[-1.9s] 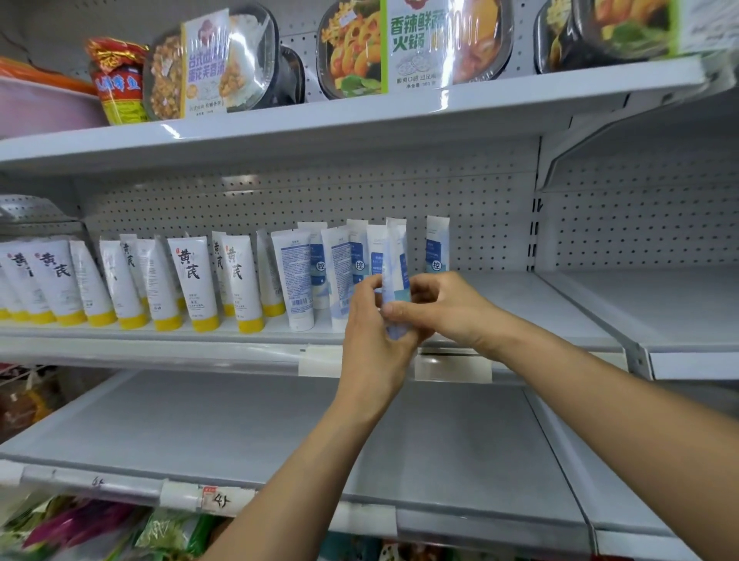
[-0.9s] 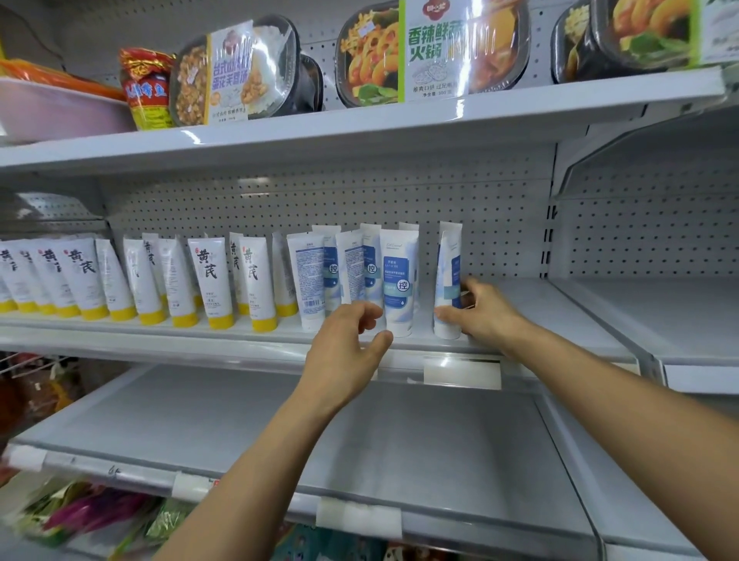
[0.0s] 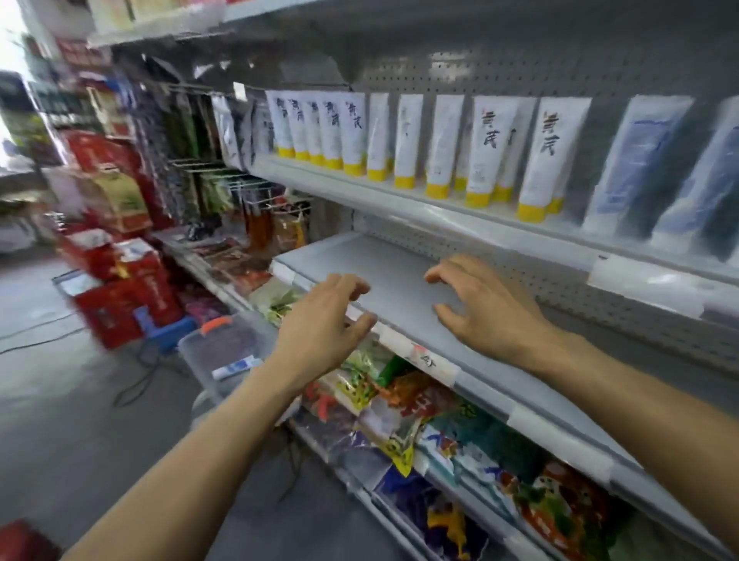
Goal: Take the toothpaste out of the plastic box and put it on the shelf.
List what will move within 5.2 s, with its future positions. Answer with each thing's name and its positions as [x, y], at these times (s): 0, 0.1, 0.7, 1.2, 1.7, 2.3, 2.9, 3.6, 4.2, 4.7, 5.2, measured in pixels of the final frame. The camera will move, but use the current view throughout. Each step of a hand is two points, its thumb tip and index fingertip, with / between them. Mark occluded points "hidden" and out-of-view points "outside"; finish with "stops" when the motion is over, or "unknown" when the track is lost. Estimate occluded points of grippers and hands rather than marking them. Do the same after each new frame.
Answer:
white and blue tube: [236, 368] [236, 368] [236, 368] [236, 368] [235, 373] [213, 338] [222, 325] [567, 386] outside outside outside
white and blue tube: hidden hidden [259, 370] [259, 370] [255, 369] [240, 335] [257, 325] outside hidden outside outside
left hand: [374, 312]/[367, 285] [308, 306]/[302, 287] [191, 329]/[190, 326] [220, 360]/[215, 357] [234, 379]/[230, 376] [223, 348]/[212, 346] [233, 343]/[219, 332] [593, 429]/[544, 387] outside outside outside
right hand: [433, 298]/[424, 273] [365, 295]/[362, 275] [240, 331]/[243, 328] [249, 358]/[254, 354] [252, 381]/[263, 364] [236, 349]/[241, 351] [260, 338]/[263, 338] outside/[724, 463] outside outside outside

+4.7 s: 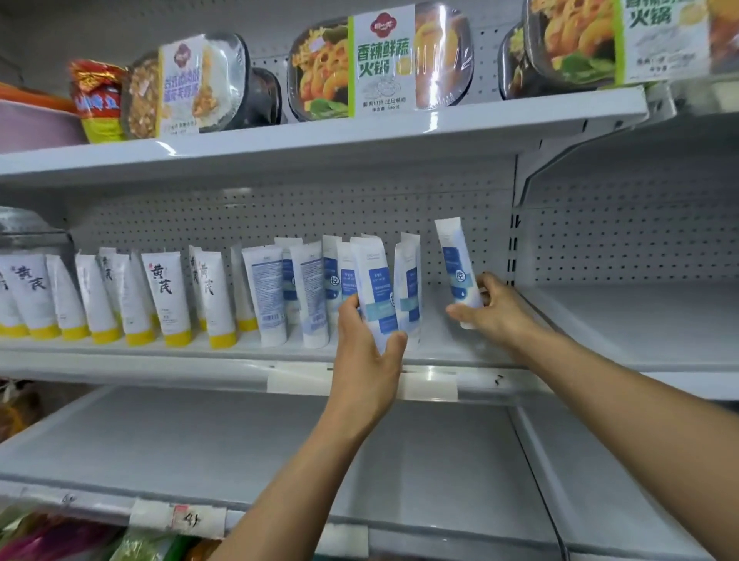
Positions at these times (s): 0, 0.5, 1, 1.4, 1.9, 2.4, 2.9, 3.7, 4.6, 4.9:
white and blue tube: [376, 294] [383, 294] [372, 288] [402, 280] [452, 289] [452, 294] [453, 287] stops
white and blue tube: [458, 272] [452, 276] [453, 277] [468, 250] stops
left hand: [398, 332]/[375, 290] [401, 328]/[378, 289] [398, 326]/[371, 290] [440, 325]/[406, 286] [404, 332]/[397, 311] [405, 334]/[397, 314] [332, 432]/[324, 397] outside outside outside
right hand: [445, 306]/[463, 285] [434, 316]/[442, 290] [449, 307]/[467, 284] [402, 353]/[402, 317] [435, 328]/[443, 303] [438, 339]/[450, 312] [436, 418]/[421, 379] outside outside outside

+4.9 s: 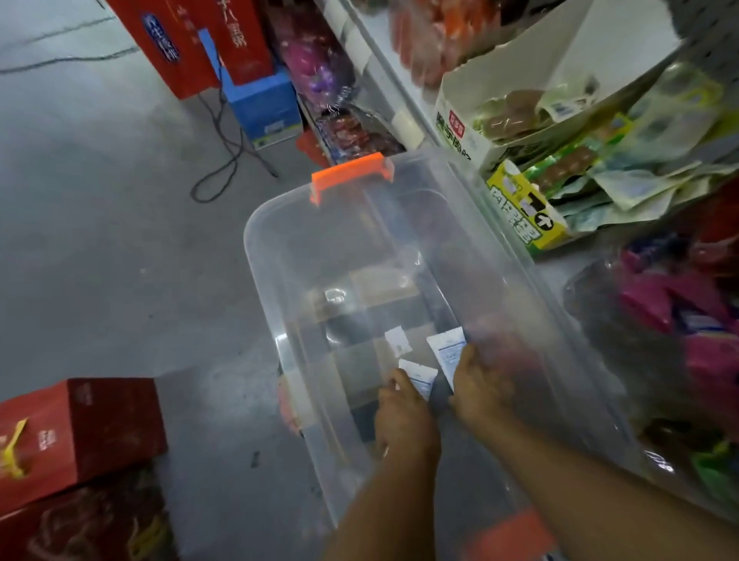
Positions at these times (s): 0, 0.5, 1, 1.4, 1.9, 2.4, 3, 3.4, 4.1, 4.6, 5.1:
white and blue tube: [453, 361] [486, 418] hidden hidden hidden hidden hidden hidden hidden hidden hidden
white and blue tube: [413, 384] [401, 407] hidden hidden hidden hidden hidden hidden hidden hidden hidden
left hand: [413, 410]/[391, 375] [434, 408]/[419, 407] unknown
right hand: [456, 389]/[473, 347] [462, 409]/[464, 416] unknown

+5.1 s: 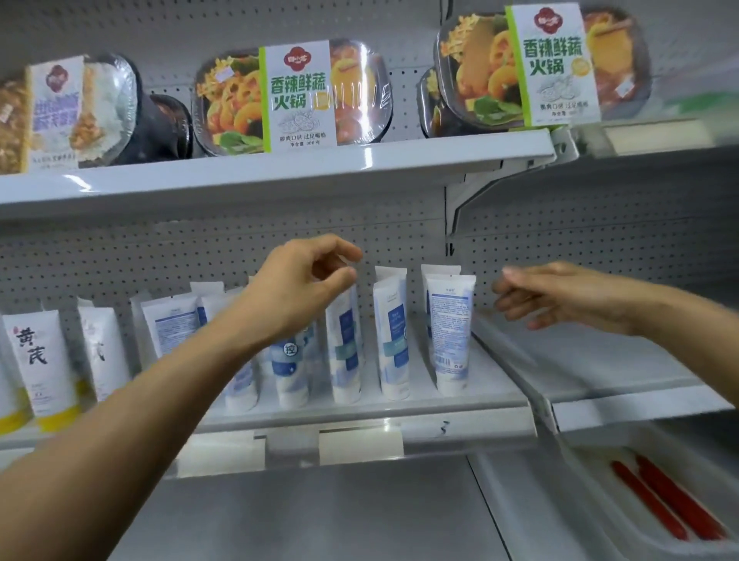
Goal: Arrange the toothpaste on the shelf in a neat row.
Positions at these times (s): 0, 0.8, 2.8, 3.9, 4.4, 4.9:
white and blue tube: [393, 275] [400, 302] [392, 295] [395, 305] stops
white and blue tube: [436, 275] [433, 284] [431, 299] stops
white and blue tube: [305, 312] [305, 312] [305, 312] [305, 312] [319, 311] [322, 310]
left hand: [358, 270]/[366, 258] [396, 293]/[401, 284] [354, 292]/[357, 286] [303, 274]/[324, 257] [316, 297]/[322, 291] [323, 296]/[329, 289]
right hand: [494, 278]/[491, 298] [431, 292]/[436, 288] [387, 296]/[391, 290] [368, 272]/[361, 262] [342, 287]/[349, 288] [340, 288]/[345, 285]

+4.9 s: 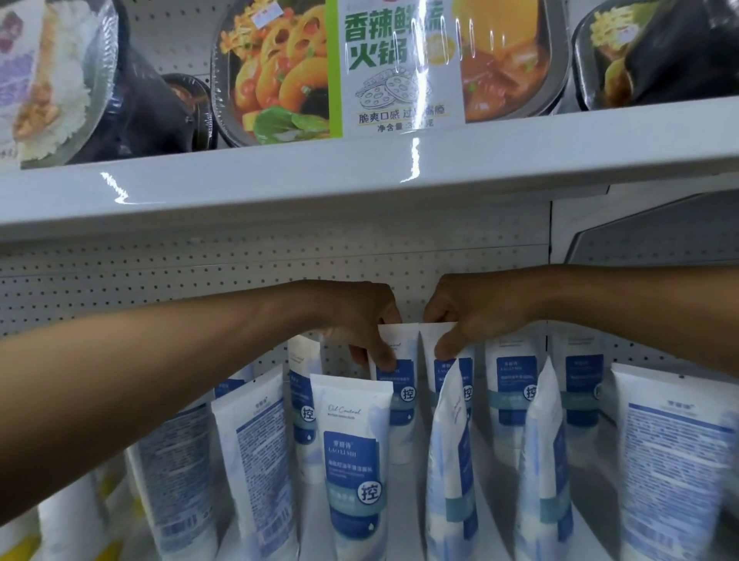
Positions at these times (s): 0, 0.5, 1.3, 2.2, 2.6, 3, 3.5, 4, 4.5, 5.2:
white and blue tube: [674, 468] [674, 468] [674, 468] [674, 468] [674, 468] [674, 468] [674, 468] [674, 468] [674, 468] [632, 453]
white and blue tube: [396, 387] [397, 389] [385, 368] [384, 364] [384, 360] [388, 355] stops
white and blue tube: [304, 403] [304, 403] [315, 391] [329, 389] [320, 392] [321, 393] [323, 390] [325, 390] [335, 349] [335, 349]
white and blue tube: [232, 384] [232, 384] [232, 384] [232, 384] [232, 384] [254, 380] [274, 376] [278, 372] stops
left hand: [396, 363]/[400, 349] [399, 360]/[402, 342] [334, 367]/[343, 350] [347, 360]/[356, 342] [336, 349]/[346, 330] unknown
right hand: [425, 356]/[435, 352] [425, 356]/[427, 347] [372, 356]/[378, 353] [370, 356]/[373, 353] [363, 351]/[366, 342] [325, 359]/[340, 351] [324, 360]/[332, 356] [324, 362]/[333, 353] [389, 299]/[378, 289] [737, 416]/[674, 438]

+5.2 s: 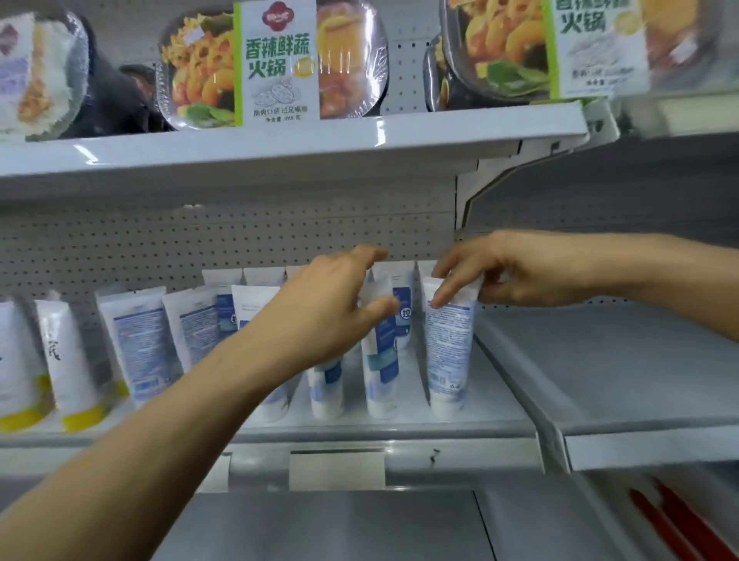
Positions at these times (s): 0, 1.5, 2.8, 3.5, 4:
white and blue tube: [326, 376] [326, 376] [324, 349] [339, 352] [341, 350]
white and blue tube: [380, 349] [404, 345] [407, 356] stops
white and blue tube: [449, 342] [461, 344] [462, 351] stops
white and blue tube: [259, 335] [259, 335] [261, 352] [275, 351] [291, 351]
left hand: [407, 296]/[394, 240] [417, 382]/[410, 339] [256, 333]/[278, 280] [278, 321]/[288, 312] [294, 319]/[304, 311]
right hand: [473, 302]/[428, 310] [450, 391]/[446, 353] [331, 317]/[292, 283] [331, 329]/[333, 318] [337, 329]/[340, 316]

